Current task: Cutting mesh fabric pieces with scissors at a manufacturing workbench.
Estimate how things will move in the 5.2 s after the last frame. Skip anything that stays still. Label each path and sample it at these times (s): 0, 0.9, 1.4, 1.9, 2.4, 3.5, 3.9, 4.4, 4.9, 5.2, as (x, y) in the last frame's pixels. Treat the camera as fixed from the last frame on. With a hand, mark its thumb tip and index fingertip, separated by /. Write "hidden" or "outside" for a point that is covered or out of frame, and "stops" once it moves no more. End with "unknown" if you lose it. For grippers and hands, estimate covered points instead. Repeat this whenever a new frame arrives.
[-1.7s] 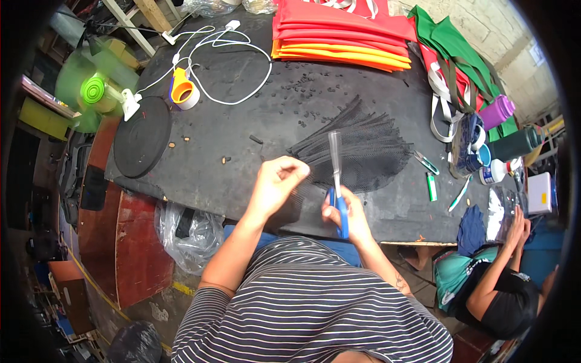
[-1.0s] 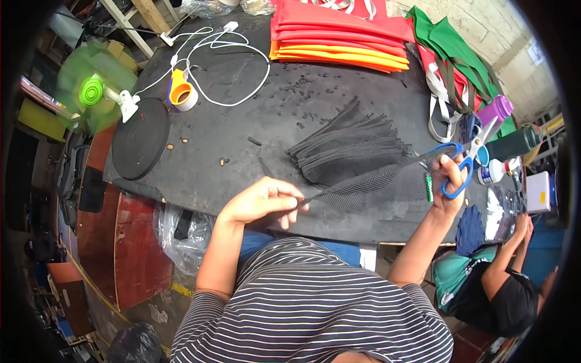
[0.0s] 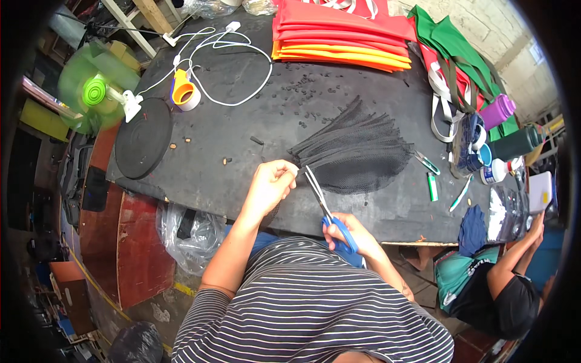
blue-handled scissors: (328, 214) (344, 184) (335, 177) (329, 179) (315, 197) (354, 175) (489, 166) (364, 193) (328, 204) (329, 204)
black mesh fabric strip: (280, 195) (291, 190) (298, 194) (294, 198) (277, 198) (318, 201) (373, 188) (293, 183) (288, 191) (286, 192)
left hand: (295, 170)/(299, 174) (302, 174)/(309, 167) (300, 162)/(306, 169) (296, 166)/(294, 176) (286, 162)/(287, 163) (329, 188)/(322, 179) (297, 208)/(299, 210) (293, 169)/(296, 174) (292, 171)/(296, 178) (291, 172)/(296, 180)
right hand: (325, 227)/(325, 232) (323, 201)/(327, 197) (308, 196)/(320, 184) (306, 206)/(315, 194) (305, 225)/(311, 211) (323, 197)/(337, 185) (463, 164)/(471, 154) (356, 213)/(353, 209) (324, 216)/(324, 221) (319, 218)/(326, 221)

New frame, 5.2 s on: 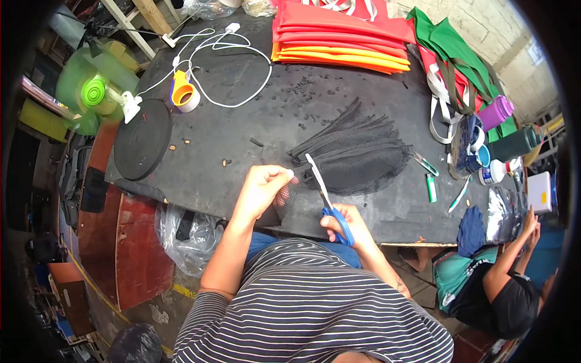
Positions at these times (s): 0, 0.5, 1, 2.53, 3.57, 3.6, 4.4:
blue-handled scissors: (329, 205) (324, 206) (322, 205) (478, 139) (334, 218) (333, 217) (326, 214)
black mesh fabric strip: (286, 193) (286, 194) (285, 196) (365, 169) (298, 190) stops
left hand: (292, 173)/(296, 181) (290, 170)/(295, 176) (291, 172)/(298, 171) (298, 195)/(297, 185) (299, 179)/(301, 179) (299, 180)/(301, 179) (292, 178)/(296, 177)
right hand: (319, 220)/(326, 223) (319, 227)/(319, 221) (314, 221)/(318, 220) (455, 143)/(459, 137) (333, 236)/(332, 237) (332, 233)/(330, 235) (322, 233)/(325, 231)

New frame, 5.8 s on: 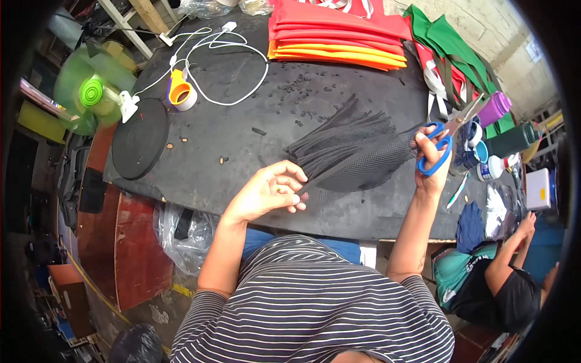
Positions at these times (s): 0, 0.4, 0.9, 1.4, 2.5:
blue-handled scissors: (447, 132) (419, 149) (334, 221) (329, 213) (330, 213)
black mesh fabric strip: (359, 167) (321, 173) (302, 176) (292, 179) (288, 183)
left hand: (300, 199)/(304, 181) (303, 175)/(304, 168) (296, 172)/(296, 159) (298, 172)/(291, 155) (297, 174)/(288, 154)
right hand: (420, 136)/(427, 130) (405, 143)/(414, 147) (331, 234)/(336, 239) (323, 226)/(327, 230) (321, 226)/(329, 229)

